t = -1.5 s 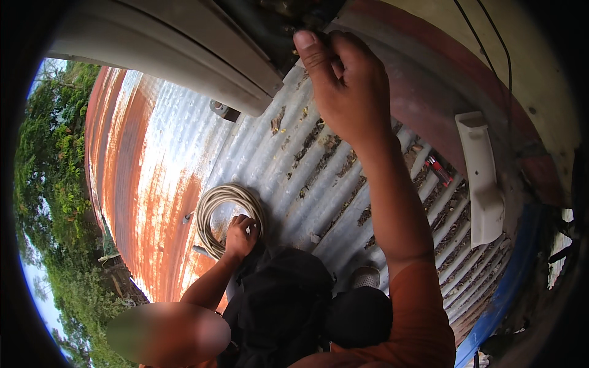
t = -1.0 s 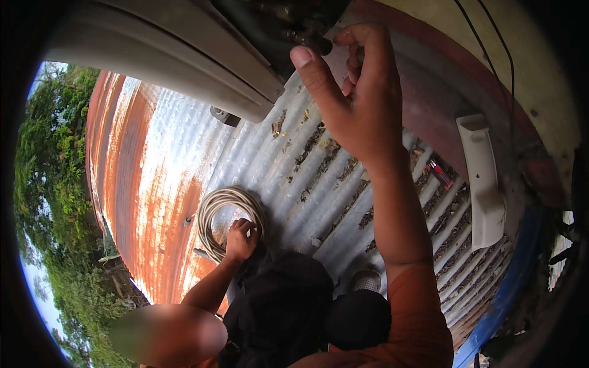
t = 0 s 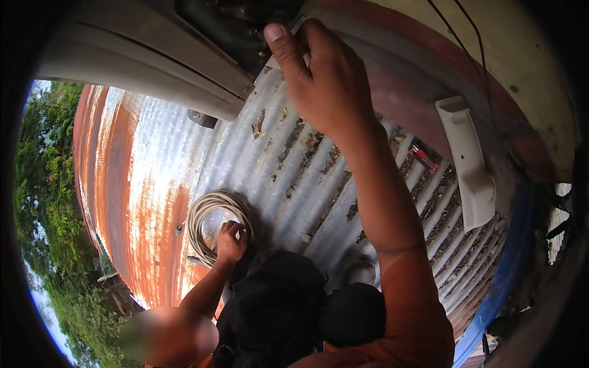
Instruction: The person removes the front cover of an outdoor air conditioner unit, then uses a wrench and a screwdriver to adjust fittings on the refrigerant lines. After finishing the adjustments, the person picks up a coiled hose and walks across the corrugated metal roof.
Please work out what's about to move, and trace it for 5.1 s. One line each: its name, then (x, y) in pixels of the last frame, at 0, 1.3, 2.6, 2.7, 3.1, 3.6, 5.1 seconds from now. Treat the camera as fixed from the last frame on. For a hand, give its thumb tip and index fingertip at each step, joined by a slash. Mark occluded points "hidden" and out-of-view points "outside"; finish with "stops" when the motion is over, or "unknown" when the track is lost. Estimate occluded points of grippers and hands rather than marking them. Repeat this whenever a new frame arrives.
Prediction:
brass valve cap: (245, 12) (245, 12) outside outside (260, 9) (251, 8) outside
right hand: (273, 53)/(295, 45) (415, 96)/(420, 91) (254, 8)/(275, 33) (246, 8)/(267, 33) (232, 1)/(260, 20) outside/(266, 22) (220, 26)/(258, 45)

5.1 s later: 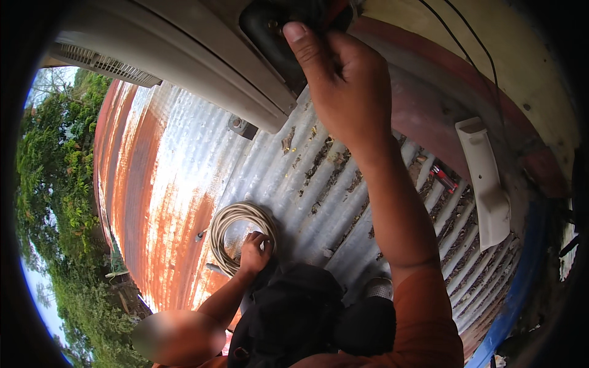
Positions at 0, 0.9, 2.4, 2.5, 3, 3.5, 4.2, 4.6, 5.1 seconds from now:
brass valve cap: (311, 26) (312, 31) hidden hidden hidden (292, 312) (319, 225) (363, 183) hidden
left hand: (268, 243)/(269, 239) (268, 243)/(269, 240) (251, 315)/(255, 317) (266, 323)/(268, 324) (260, 290)/(262, 290) (293, 315)/(288, 321) (315, 234)/(317, 239) (329, 208)/(335, 217) (339, 196)/(345, 199)
right hand: (275, 46)/(305, 67) (288, 41)/(310, 50) (323, 296)/(314, 290) (325, 286)/(318, 281) (301, 270)/(292, 269) (273, 358)/(272, 361) (314, 233)/(313, 223) (356, 194)/(356, 187) (441, 128)/(449, 123)

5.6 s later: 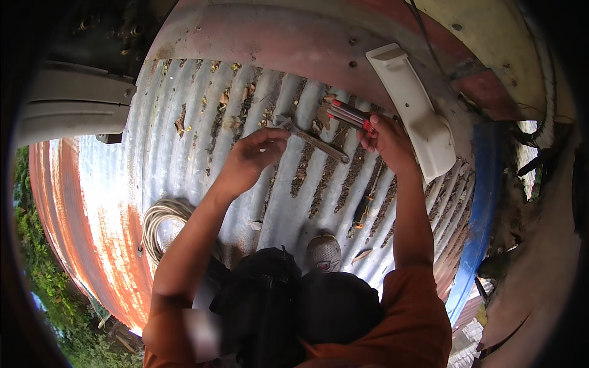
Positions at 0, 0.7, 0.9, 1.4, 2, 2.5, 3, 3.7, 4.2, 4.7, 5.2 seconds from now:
red and black folding hex key set: (352, 117) (288, 128) (284, 130) (273, 137) (272, 145) (270, 146) (257, 143) (263, 154) (258, 163) (264, 166) (249, 156)
left hand: (281, 148)/(286, 134) (281, 141)/(294, 141) (276, 148)/(283, 145) (260, 158)/(268, 145) (259, 168)/(264, 163) (277, 171)/(264, 156) (269, 168)/(255, 130) (270, 176)/(259, 145) (273, 175)/(251, 168) (277, 173)/(252, 167) (229, 152)/(252, 140)
right hand: (374, 115)/(360, 121) (294, 141)/(299, 121) (287, 147)/(293, 124) (275, 163)/(281, 139) (278, 168)/(279, 152) (283, 154)/(282, 131) (284, 148)/(276, 130) (277, 169)/(276, 137) (268, 180)/(263, 158) (272, 181)/(268, 164) (247, 140)/(236, 141)

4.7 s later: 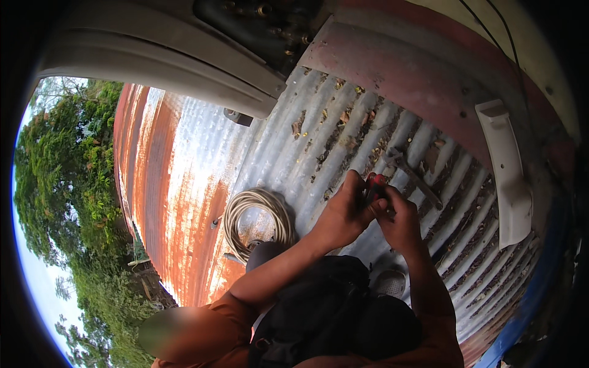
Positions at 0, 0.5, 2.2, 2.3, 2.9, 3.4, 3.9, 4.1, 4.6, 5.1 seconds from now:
red and black folding hex key set: (373, 190) (366, 179) (336, 42) (335, 43) (327, 45) (316, 67) (291, 5) outside (260, 46) (340, 60)
left hand: (384, 201)/(364, 189) (355, 170)/(373, 165) (276, 233)/(275, 222) (276, 233)/(276, 223) (277, 230)/(276, 220) stops
right hand: (376, 206)/(377, 190) (373, 165)/(360, 162) (304, 45)/(316, 7) (303, 46)/(316, 8) (282, 38)/(311, 15) (319, 120)/(272, 65) outside outside (262, 82)/(297, 60) (322, 106)/(341, 92)

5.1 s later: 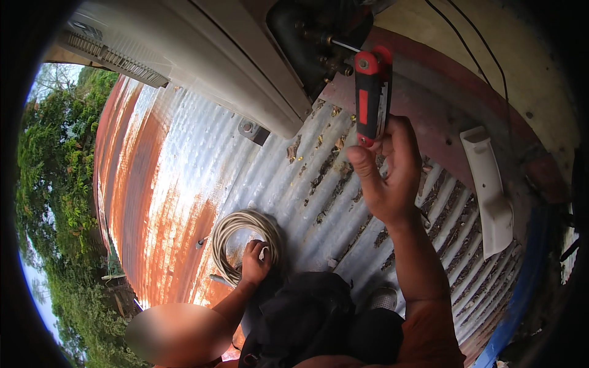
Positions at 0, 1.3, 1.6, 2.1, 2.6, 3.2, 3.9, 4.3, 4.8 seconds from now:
red and black folding hex key set: (372, 95) (397, 35) (390, 35) (387, 40) (386, 35) (461, 103) (388, 107) (392, 88) (374, 83)
left hand: (266, 250)/(267, 245) (265, 250)/(267, 245) (266, 251)/(267, 245) (272, 247)/(273, 242) (335, 122)/(352, 111) (323, 88)/(331, 83) (316, 88)/(324, 82) (319, 87)/(327, 81) (319, 86)/(329, 79)
right hand: (354, 133)/(368, 122) outside (373, 32)/(415, 11) (355, 51)/(390, 44) (358, 43)/(395, 39) (441, 92)/(445, 107) (376, 78)/(372, 91) (364, 74)/(373, 87) (361, 68)/(371, 95)

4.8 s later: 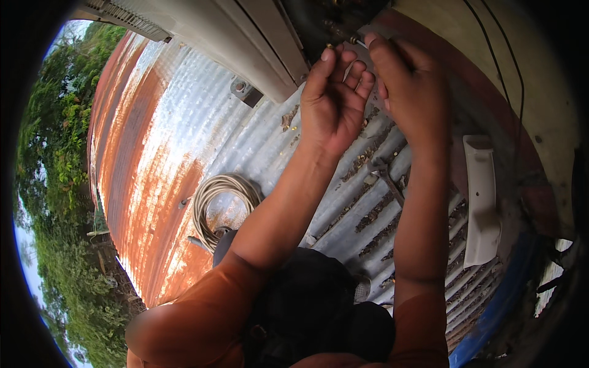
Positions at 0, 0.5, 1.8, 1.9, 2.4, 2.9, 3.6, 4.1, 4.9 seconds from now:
red and black folding hex key set: (383, 60) (382, 83) (394, 64) (393, 65) (394, 64) (393, 65) (370, 60) stops
tiny brass fitting: (329, 46) (329, 47) (325, 47) (326, 47) (326, 47) (325, 47) (304, 40) stops
left hand: (322, 54)/(334, 49) (324, 55)/(334, 48) (316, 55)/(332, 48) (316, 56)/(334, 48) (319, 56)/(331, 49) (319, 54)/(331, 48) (298, 48)/(312, 40) stops
right hand: (371, 42)/(378, 72) (388, 46)/(375, 64) (375, 60)/(379, 63) (367, 64)/(378, 64) (370, 64)/(379, 65) (366, 64)/(378, 62) (338, 65)/(368, 67) stops

